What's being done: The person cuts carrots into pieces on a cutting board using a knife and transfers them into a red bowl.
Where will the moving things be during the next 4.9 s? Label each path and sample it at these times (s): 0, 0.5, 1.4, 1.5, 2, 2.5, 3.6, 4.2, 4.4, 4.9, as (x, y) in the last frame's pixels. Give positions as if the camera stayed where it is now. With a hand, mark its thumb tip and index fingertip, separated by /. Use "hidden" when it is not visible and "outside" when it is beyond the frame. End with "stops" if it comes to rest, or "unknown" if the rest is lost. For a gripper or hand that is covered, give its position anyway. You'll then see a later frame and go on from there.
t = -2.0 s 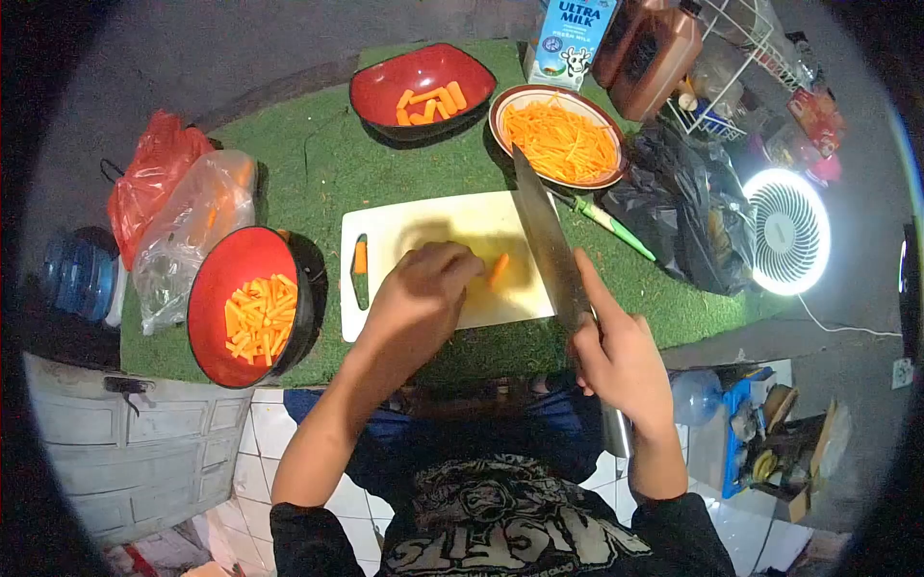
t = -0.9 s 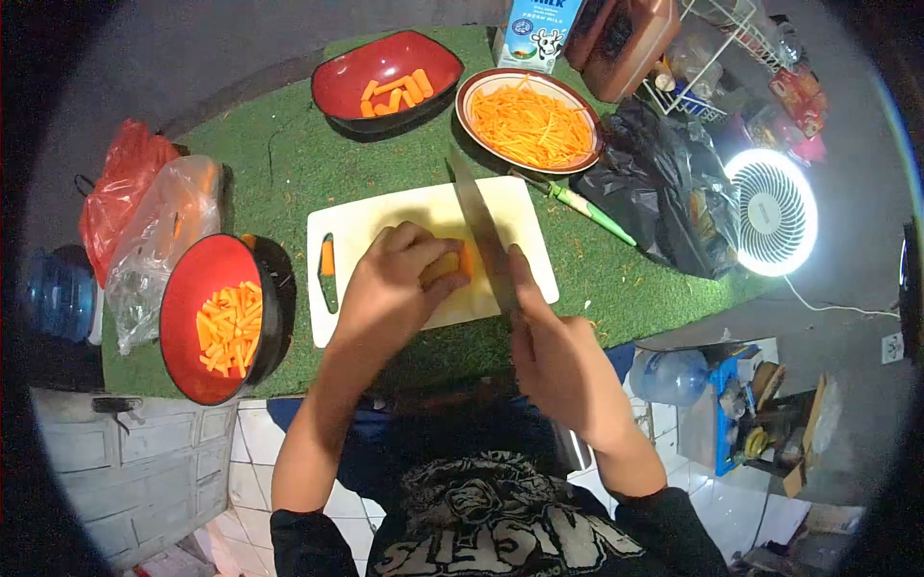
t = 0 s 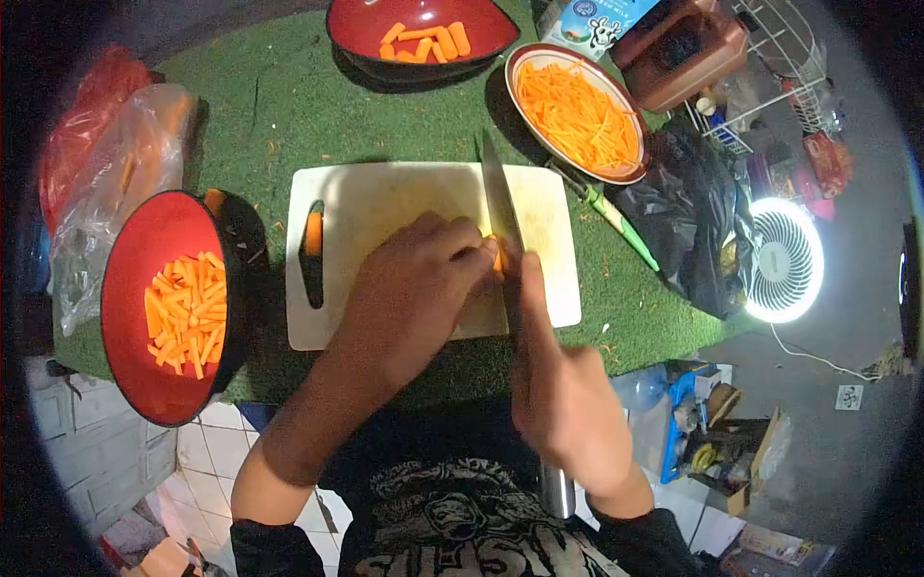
large steel kitchen knife: (521, 310) (534, 292) (530, 286) (527, 290) (508, 275) (523, 285) (513, 291) (508, 290) (535, 356) (600, 348)
short carrot piece: (497, 254) (495, 256) (493, 252) (492, 252) (493, 256) (493, 261) (491, 256) (492, 259) (492, 260) (518, 261)
left hand: (489, 282)/(477, 261) (485, 287)/(486, 248) (494, 276)/(483, 243) (494, 278)/(486, 246) (478, 272)/(468, 264) (489, 282)/(484, 248) (478, 277)/(470, 266) (475, 274)/(472, 260) (491, 281)/(476, 262) (496, 260)/(509, 229)
right hand: (524, 359)/(530, 259) (538, 342)/(552, 240) (542, 314)/(539, 215) (537, 319)/(533, 218) (504, 297)/(514, 205) (536, 309)/(532, 215) (517, 329)/(522, 228) (517, 327)/(518, 224) (542, 414)/(551, 310) (615, 384)/(622, 302)

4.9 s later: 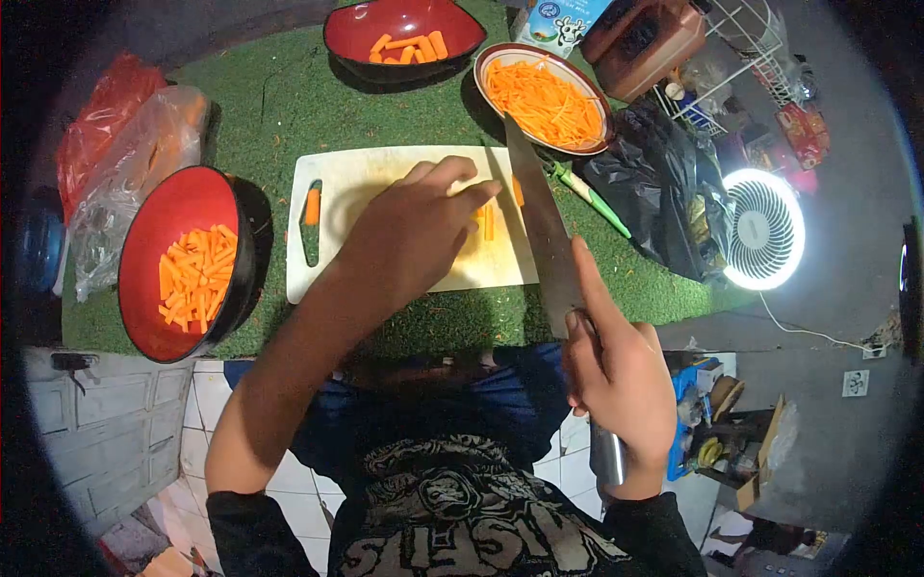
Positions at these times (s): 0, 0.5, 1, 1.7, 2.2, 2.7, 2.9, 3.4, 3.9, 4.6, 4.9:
large steel kitchen knife: (563, 288) (606, 305) (593, 306) (581, 319) (575, 314) (476, 289) (343, 284) (232, 246) (224, 239) (397, 163) (562, 194)
short carrot piece: (487, 221) (493, 228) (471, 242) (439, 262) hidden hidden hidden hidden hidden hidden hidden
thick carrot piece: (312, 206) (312, 206) (312, 206) (312, 206) (312, 206) (312, 206) (312, 206) (312, 206) (312, 206) (312, 206) (342, 207)
thin carrot stick: (518, 192) (574, 208) (560, 212) (542, 222) (535, 218) (383, 185) (264, 218) hidden hidden hidden hidden
left hand: (467, 220)/(477, 193) (453, 223)/(498, 203) (435, 306)/(446, 261) (416, 336)/(437, 295) (398, 274)/(417, 246) (137, 240)/(137, 214) (101, 270)/(93, 231) (149, 295)/(142, 232) (142, 282)/(110, 198) (249, 298)/(254, 247) (289, 244)/(296, 220)
right hand: (583, 325)/(578, 242) (617, 339)/(622, 263) (607, 336)/(611, 262) (592, 347)/(596, 277) (588, 350)/(588, 277) (510, 327)/(473, 237) (370, 347)/(296, 268) (252, 325)/(205, 265) (239, 239)/(204, 179) (404, 144)/(379, 80) (592, 201)/(557, 134)

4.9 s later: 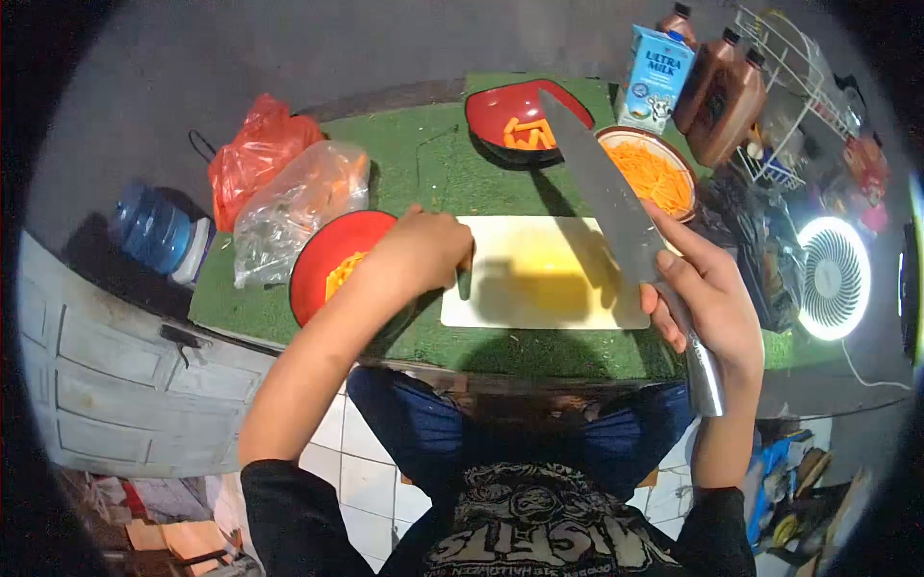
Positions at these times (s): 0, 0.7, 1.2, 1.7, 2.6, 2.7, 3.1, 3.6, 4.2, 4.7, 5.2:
large steel kitchen knife: (644, 254) (657, 274) (619, 310) (605, 314) (600, 301) (605, 301) (624, 284) (624, 292) (602, 305) (584, 312) (552, 300)
thick carrot piece: (492, 256) (567, 268) (586, 282) (586, 281) (586, 284) (588, 285) (576, 282) (563, 279) stops
carrot slice: hidden hidden hidden hidden hidden hidden hidden (581, 251) (550, 271) (527, 286) (528, 282)
left hand: (445, 281)/(452, 264) (561, 282)/(560, 249) (581, 302)/(575, 261) (587, 294)/(576, 274) (582, 297)/(580, 269) (586, 299)/(585, 268) (570, 287)/(571, 249) (576, 259)/(582, 243) (515, 277)/(507, 275) (527, 303)/(527, 275) (529, 302)/(520, 273)
right hand: (662, 258)/(642, 210) (674, 292)/(657, 236) (621, 340)/(636, 266) (611, 349)/(618, 273) (599, 324)/(614, 261) (604, 318)/(617, 263) (627, 299)/(626, 251) (634, 308)/(635, 260) (612, 319)/(611, 269) (596, 334)/(594, 271) (568, 336)/(553, 265)

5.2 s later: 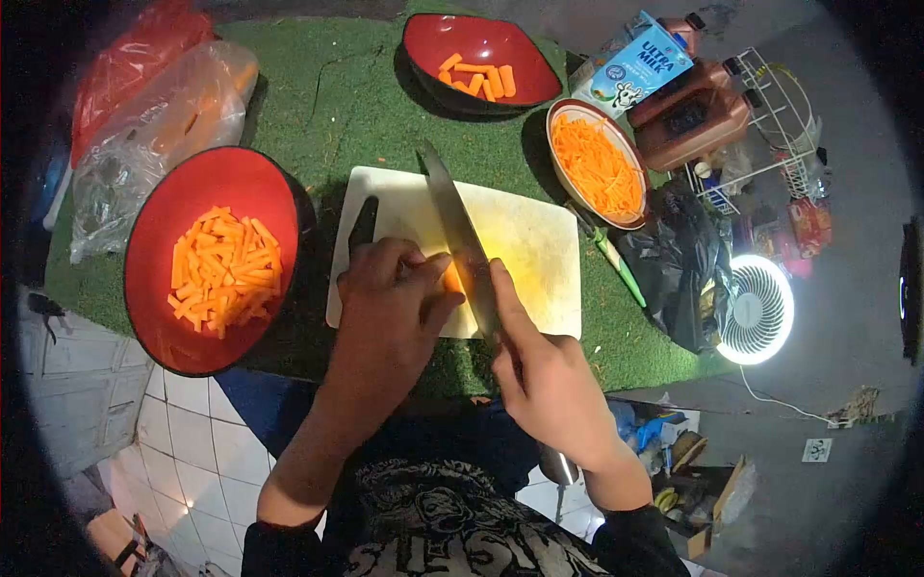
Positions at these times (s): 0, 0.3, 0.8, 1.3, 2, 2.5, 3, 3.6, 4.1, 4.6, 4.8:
large steel kitchen knife: (487, 310) (486, 311) (483, 303) (482, 284) (476, 272) (462, 283) (519, 271) (593, 319) (583, 327) (463, 292) (373, 273)
left hand: (451, 305)/(443, 265) (453, 304)/(445, 267) (445, 302)/(444, 268) (446, 303)/(445, 260) (441, 302)/(439, 267) (441, 297)/(439, 267) (434, 298)/(437, 266) (442, 315)/(460, 297) (447, 369)/(460, 335) (163, 288)/(175, 253) (113, 314)/(112, 233)
right hand: (502, 357)/(496, 265) (504, 360)/(495, 268) (502, 369)/(495, 265) (500, 343)/(494, 243) (491, 319)/(483, 220) (481, 333)/(464, 239) (530, 301)/(532, 210) (600, 347)/(611, 279) (593, 353)/(602, 287) (494, 362)/(466, 250) (399, 354)/(333, 277)

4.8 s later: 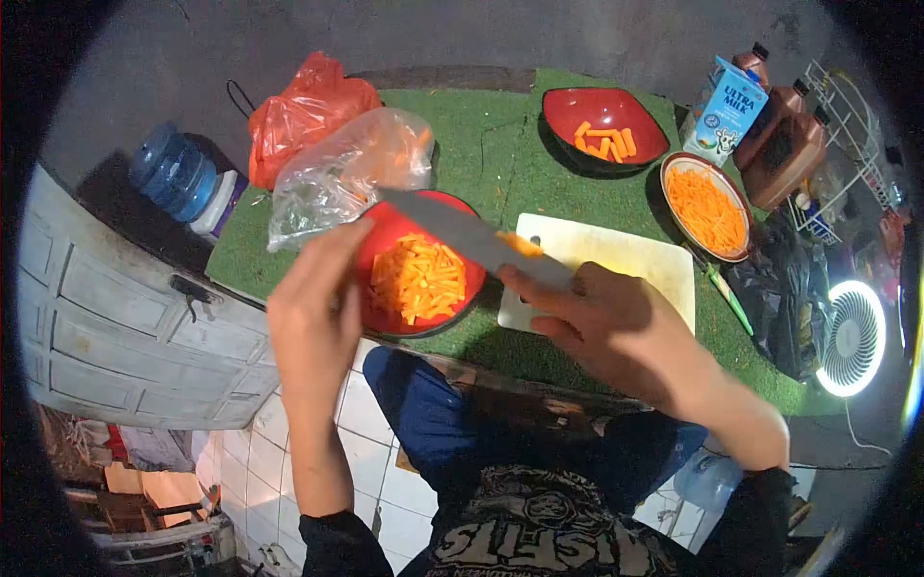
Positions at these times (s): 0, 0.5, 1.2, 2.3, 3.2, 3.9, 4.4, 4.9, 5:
large steel kitchen knife: (543, 273) (494, 243) (690, 318) (647, 329) (643, 321) (642, 318) (631, 312) (687, 324) (696, 331)
left hand: (344, 277)/(366, 223) (412, 283)/(427, 237) (606, 309)/(613, 282) (621, 314)/(620, 291) (617, 311)/(615, 294) (618, 315)/(614, 293) (614, 309)/(613, 291) (617, 307)/(633, 288) (619, 310)/(635, 299)
right hand: (554, 328)/(518, 272) (502, 295)/(476, 264) (698, 349)/(701, 276) (646, 384)/(664, 303) (648, 363)/(655, 284) (649, 340)/(649, 270) (629, 327)/(632, 265) (690, 341)/(695, 275) (698, 350)/(707, 283)

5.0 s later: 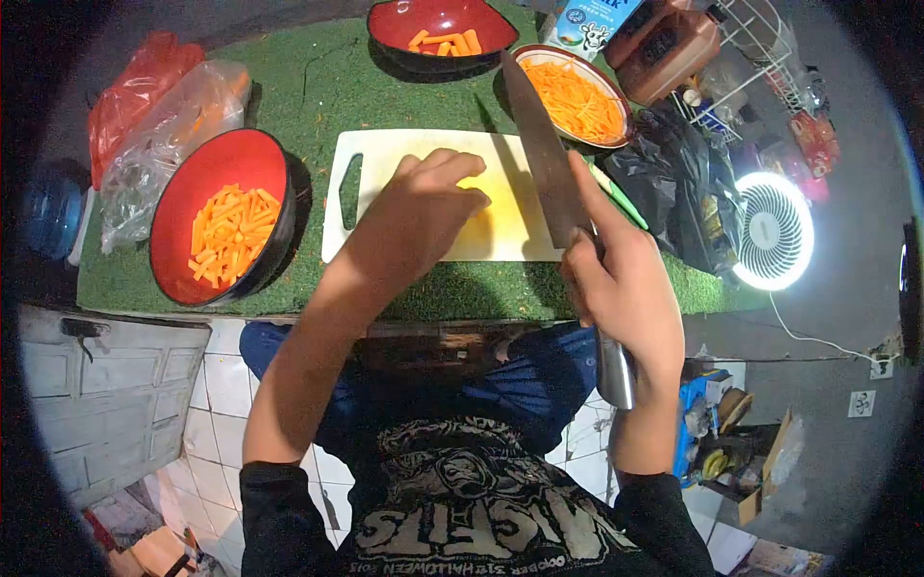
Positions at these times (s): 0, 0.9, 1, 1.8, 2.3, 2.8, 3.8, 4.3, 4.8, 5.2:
large steel kitchen knife: (569, 224) (505, 195) (422, 163) (282, 165) (397, 122) (712, 110) (698, 188) (694, 194) (687, 195) (685, 200)
handful of carrot chunks: (465, 43) (465, 43) (465, 43) (465, 43) (465, 43) (465, 43) (467, 53) (455, 52) (463, 38) (456, 7)
left hand: (466, 215)/(484, 199) (337, 252)/(339, 215) (221, 239)/(224, 191) (211, 167)/(223, 150) (183, 192)/(202, 160) (320, 47)/(336, 32) (459, 62)/(468, 43) (443, 67)/(461, 46) (447, 57)/(462, 38) (450, 23)/(461, 2)
right hand: (577, 246)/(574, 165) (530, 244)/(502, 130) (460, 227)/(395, 140) (285, 210)/(292, 188) (480, 182)/(393, 140) (720, 142)/(719, 103) (708, 219)/(708, 187) (704, 221)/(703, 194) (697, 221)/(697, 197) (692, 232)/(694, 197)

